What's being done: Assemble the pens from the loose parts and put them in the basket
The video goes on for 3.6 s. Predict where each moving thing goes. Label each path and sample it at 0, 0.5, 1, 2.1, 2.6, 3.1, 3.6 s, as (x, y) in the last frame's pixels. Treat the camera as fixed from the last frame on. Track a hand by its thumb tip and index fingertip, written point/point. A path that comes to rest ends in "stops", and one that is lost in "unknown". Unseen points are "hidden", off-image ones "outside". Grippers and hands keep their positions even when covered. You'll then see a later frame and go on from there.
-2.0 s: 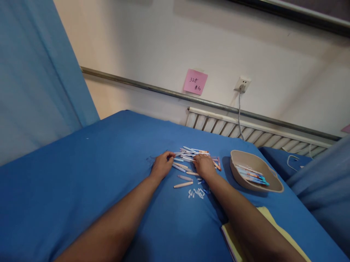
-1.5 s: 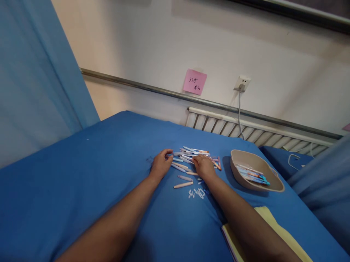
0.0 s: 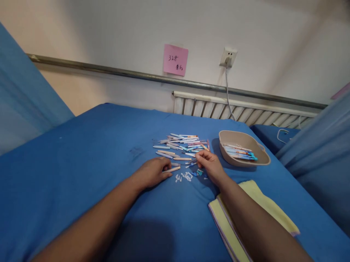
pale pink pen barrel: (172, 170) (170, 157) (171, 156) (176, 162) (178, 164) (181, 169) (185, 171)
thin white pen refill: (191, 154) (193, 154) (191, 155) (186, 163) (187, 167) (193, 166) (192, 167)
left hand: (172, 174)/(171, 172) (171, 158)/(170, 160) (170, 157)/(171, 157) (177, 165)/(176, 162) (180, 166)/(179, 166) (183, 171)/(185, 171) (185, 173)/(186, 177)
right hand: (197, 156)/(196, 159) (199, 155)/(198, 158) (198, 156)/(198, 160) (189, 161)/(187, 163) (190, 161)/(183, 162) (207, 152)/(188, 152) (201, 156)/(184, 155)

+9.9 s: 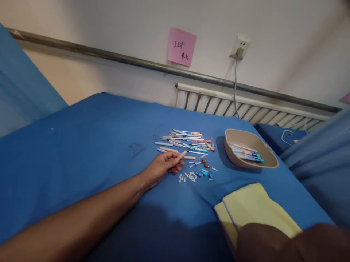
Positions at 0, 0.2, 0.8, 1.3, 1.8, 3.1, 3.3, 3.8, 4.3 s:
pale pink pen barrel: (179, 158) (181, 157) (182, 157) (181, 159) (179, 154) (180, 156) (183, 161) (171, 152) (169, 153)
left hand: (182, 159)/(183, 160) (183, 160)/(185, 159) (182, 162)/(181, 156) (180, 161)/(182, 157) (175, 151)/(173, 151) (180, 158)/(176, 156) (183, 163)/(183, 160) (173, 152)/(173, 150) (171, 155)/(172, 152)

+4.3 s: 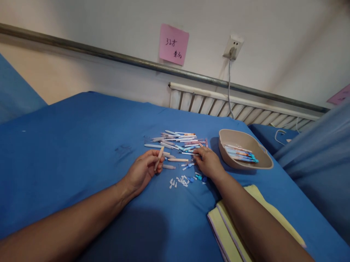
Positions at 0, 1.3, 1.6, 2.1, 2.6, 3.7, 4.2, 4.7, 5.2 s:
thin white pen refill: (188, 154) (191, 159) (191, 158) (193, 157) (193, 153) (202, 161) stops
left hand: (161, 160)/(162, 156) (164, 158)/(166, 157) (166, 158)/(167, 158) (167, 159)/(169, 159) (168, 158)/(170, 160) (165, 160)/(169, 153) (165, 161)/(169, 153) (168, 162)/(171, 155) (168, 161)/(172, 156)
right hand: (195, 156)/(192, 154) (199, 162)/(196, 161) (199, 162)/(196, 161) (199, 160)/(197, 160) (201, 150)/(200, 154) (199, 152)/(196, 151) (175, 178)/(170, 170) (185, 171)/(181, 167) (187, 167)/(185, 165)

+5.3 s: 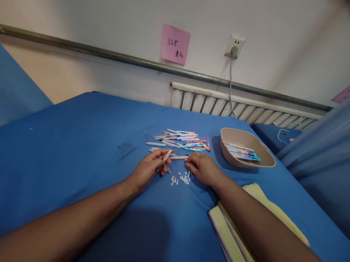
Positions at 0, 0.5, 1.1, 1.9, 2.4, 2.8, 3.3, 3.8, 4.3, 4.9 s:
pale pink pen barrel: (165, 159) (164, 156) (162, 159) (163, 159) (169, 160) (172, 163) (173, 166) (174, 167) (175, 167) (168, 157)
left hand: (170, 159)/(173, 153) (168, 157)/(172, 153) (168, 155)/(172, 154) (168, 155)/(171, 156) (173, 161)/(175, 157) (177, 166)/(180, 162) (178, 169)/(180, 166) (178, 170)/(181, 168) (178, 168)/(181, 170) (172, 157)/(174, 156)
right hand: (188, 165)/(187, 165) (205, 143)/(203, 143) (189, 159)/(184, 158) (187, 162)/(187, 163) (190, 157)/(186, 156) (190, 155)/(187, 157) (187, 159)/(187, 160) (185, 163)/(184, 165) (191, 157)/(185, 160) (199, 149)/(196, 151)

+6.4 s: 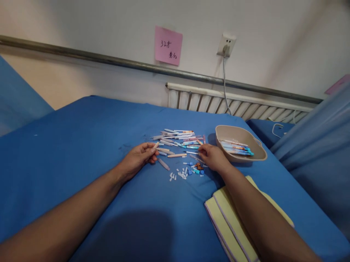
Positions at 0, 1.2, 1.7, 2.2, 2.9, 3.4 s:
pale pink pen barrel: (154, 148) (162, 148) (162, 149) (162, 153) (170, 157) (169, 157)
thin white pen refill: (192, 153) (190, 143) (191, 145) (191, 146) (191, 145) (186, 148)
left hand: (157, 149)/(158, 148) (166, 144)/(167, 144) (168, 148)/(166, 148) (167, 145)/(172, 149) (177, 158)/(175, 157) (177, 158)/(178, 156)
right hand: (200, 154)/(198, 152) (192, 143)/(192, 148) (195, 141)/(196, 145) (195, 139)/(193, 145) (196, 139)/(193, 145) (191, 142)/(188, 147)

